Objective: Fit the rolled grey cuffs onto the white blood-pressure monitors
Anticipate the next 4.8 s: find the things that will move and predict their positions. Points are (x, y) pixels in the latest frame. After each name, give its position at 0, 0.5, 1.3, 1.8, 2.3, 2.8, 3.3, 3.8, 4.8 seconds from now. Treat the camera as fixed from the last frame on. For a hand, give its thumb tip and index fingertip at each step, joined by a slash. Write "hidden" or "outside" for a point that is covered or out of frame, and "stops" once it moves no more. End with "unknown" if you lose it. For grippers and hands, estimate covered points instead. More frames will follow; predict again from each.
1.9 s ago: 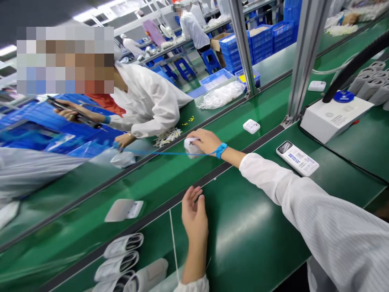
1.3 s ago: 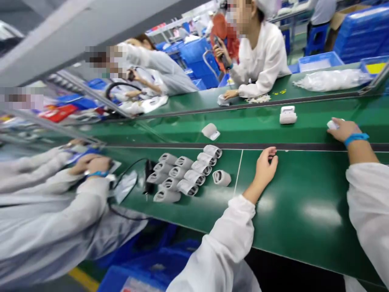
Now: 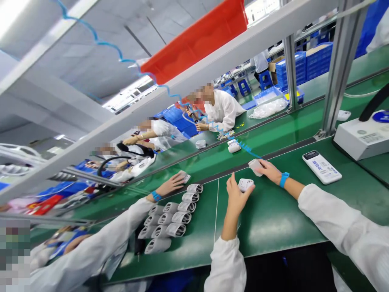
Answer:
white blood-pressure monitor: (246, 185) (248, 171) (241, 179) (241, 177) (242, 175) (245, 176) (246, 174) (250, 175) (250, 176)
rolled grey cuff: (257, 167) (259, 165) (252, 175) (251, 176) (249, 175) (249, 178) (247, 181) (250, 183) (251, 183)
left hand: (253, 184)/(235, 172) (248, 177)/(240, 164) (232, 175)/(242, 167) unknown
right hand: (252, 169)/(251, 163) (259, 161)/(254, 162) (251, 175)/(249, 172) (248, 180)/(249, 174) (249, 181)/(247, 170) (250, 184)/(243, 174) (250, 174)/(246, 170) (253, 182)/(247, 174) (255, 181)/(248, 175)

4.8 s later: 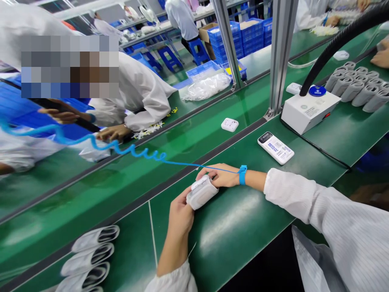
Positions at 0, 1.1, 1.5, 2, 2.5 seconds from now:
white blood-pressure monitor: (199, 185) (192, 182) (175, 135) (198, 113) (194, 114)
rolled grey cuff: (203, 194) (176, 189) (186, 144) (201, 117) (199, 120)
white blood-pressure monitor: (230, 125) (230, 125) (230, 125) (230, 125) (162, 160)
left hand: (205, 196)/(200, 183) (186, 184)/(180, 177) (189, 181)/(180, 173) (189, 182)/(189, 173) (184, 182)/(183, 174)
right hand: (209, 187)/(197, 183) (192, 182)/(194, 178) (188, 132)/(188, 131) (202, 115)/(200, 104) (193, 158)/(182, 151)

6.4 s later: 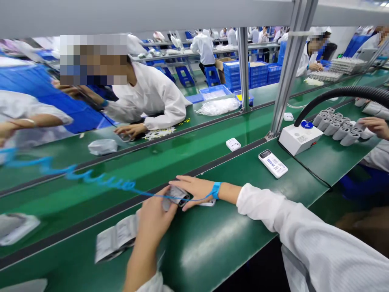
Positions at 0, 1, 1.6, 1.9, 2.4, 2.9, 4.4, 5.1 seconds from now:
white blood-pressure monitor: (208, 202) (208, 202) (206, 191) (197, 190) (190, 198) (192, 202) (197, 191) (201, 188)
rolled grey cuff: (179, 195) (207, 166) (219, 173) (216, 175) (210, 185) (207, 189) (207, 187) (208, 194)
right hand: (180, 209)/(166, 185) (208, 167)/(202, 159) (220, 166)/(213, 169) (217, 172)/(210, 174) (212, 188)/(206, 181) (208, 196)/(203, 184) (209, 194)/(203, 181) (209, 180)/(205, 177)

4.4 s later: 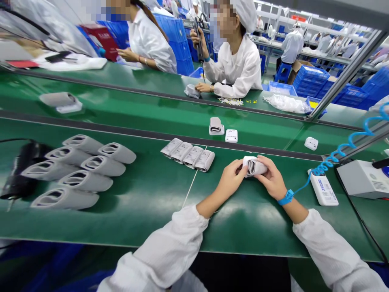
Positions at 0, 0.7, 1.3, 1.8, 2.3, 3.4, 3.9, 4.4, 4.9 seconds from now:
white blood-pressure monitor: (248, 165) (252, 165) (253, 167) (255, 169) (255, 169) hidden hidden hidden hidden
rolled grey cuff: (257, 168) (253, 174) (256, 176) (258, 180) (259, 178) hidden hidden hidden hidden
rolled grey cuff: (205, 161) (205, 161) (205, 161) (205, 161) (205, 161) hidden hidden (219, 171) (240, 178)
rolled grey cuff: (193, 157) (193, 157) (193, 157) (193, 157) (193, 157) hidden hidden (214, 160) (229, 171)
left hand: (247, 166)/(251, 163) (251, 172)/(253, 168) (252, 175)/(253, 171) stops
right hand: (255, 174)/(256, 160) (263, 164)/(255, 158) (259, 174)/(254, 162) (257, 180)/(254, 168) (258, 175)/(256, 168) unknown

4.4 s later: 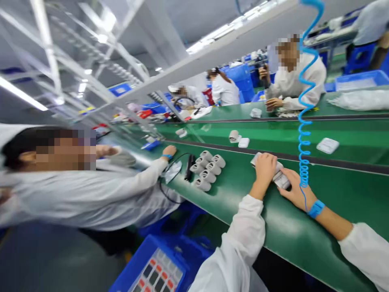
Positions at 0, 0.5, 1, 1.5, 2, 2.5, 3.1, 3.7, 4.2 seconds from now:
white blood-pressure monitor: (328, 146) (328, 146) (328, 146) (328, 146) (311, 145) (334, 181) (341, 180) (332, 179) (337, 179)
rolled grey cuff: (281, 179) (305, 190) (325, 182) (348, 166) (341, 165) (327, 176) (335, 172) (330, 178) (325, 178)
rolled grey cuff: (275, 169) (292, 180) (284, 168) (275, 163) stops
left hand: (276, 158)/(277, 161) (277, 159)/(279, 158) (289, 166)/(287, 163) (303, 162)/(302, 153) (303, 149)/(297, 138) (313, 166)/(306, 160) (317, 178)/(318, 165) (305, 170)/(312, 164) (311, 172)/(314, 164)
right hand: (279, 187)/(278, 169) (298, 199)/(297, 177) (330, 174)/(318, 173) (347, 162)/(342, 160) (344, 160)/(336, 159) (331, 171)/(323, 166) (337, 168)/(328, 165) (327, 176)/(320, 170) (320, 178)/(317, 171)

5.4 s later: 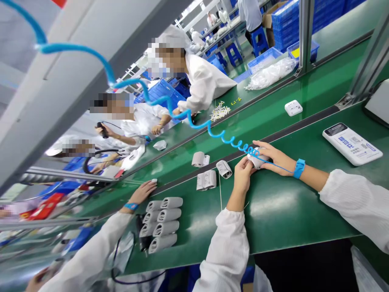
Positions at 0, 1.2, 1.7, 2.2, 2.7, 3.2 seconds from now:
white blood-pressure monitor: (251, 160) (259, 158) (259, 159) (216, 155) (267, 92) (234, 109)
rolled grey cuff: (258, 158) (262, 167) (260, 167) (209, 162) (264, 101) (232, 116)
white blood-pressure monitor: (294, 107) (294, 107) (294, 107) (294, 107) (294, 107) (240, 131)
left hand: (255, 159)/(255, 155) (260, 167)/(258, 158) (260, 167)/(260, 158) (255, 156)/(251, 146) (257, 157)/(257, 148) (254, 154)/(253, 147)
right hand: (258, 167)/(250, 157) (262, 164)/(254, 155) (263, 165)/(255, 155) (257, 145)/(259, 144) (283, 89)/(285, 83) (251, 127)/(250, 118)

